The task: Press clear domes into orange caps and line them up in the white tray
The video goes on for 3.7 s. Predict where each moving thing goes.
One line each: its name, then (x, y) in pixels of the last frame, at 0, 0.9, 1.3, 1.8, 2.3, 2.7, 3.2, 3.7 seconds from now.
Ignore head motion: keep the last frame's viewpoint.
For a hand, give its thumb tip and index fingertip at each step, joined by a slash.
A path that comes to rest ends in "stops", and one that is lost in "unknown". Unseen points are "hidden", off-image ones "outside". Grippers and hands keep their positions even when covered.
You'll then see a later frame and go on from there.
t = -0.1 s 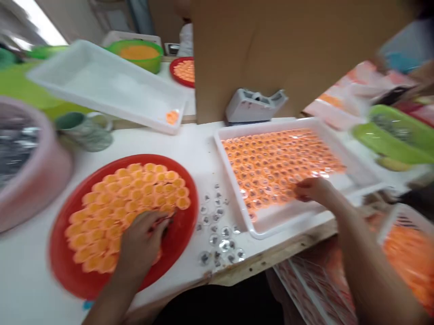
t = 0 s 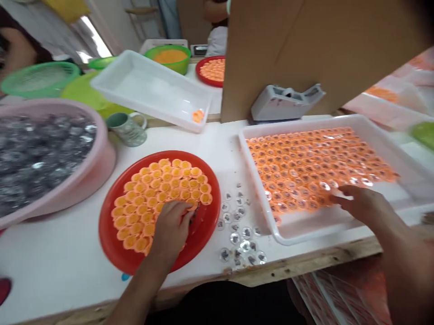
orange cap: hidden (203, 206) (200, 217) (202, 224) (198, 221) (198, 221) (200, 221) (206, 223)
clear plastic dome: hidden hidden (226, 214) (219, 224) (214, 226) (213, 226) (210, 227) (207, 226)
left hand: (190, 208)/(194, 211) (196, 208)/(205, 212) (200, 219)/(202, 217) (214, 226)/(213, 216) (198, 217)/(204, 208) (197, 218)/(203, 208) (201, 215)/(207, 207) (206, 230)/(208, 215)
right hand: (328, 183)/(333, 192) (221, 210)/(218, 212) (230, 210)/(228, 216) (224, 222)/(223, 220) (219, 221)/(219, 219) (217, 223)/(213, 221) (210, 226)/(215, 221) (211, 228)/(213, 227)

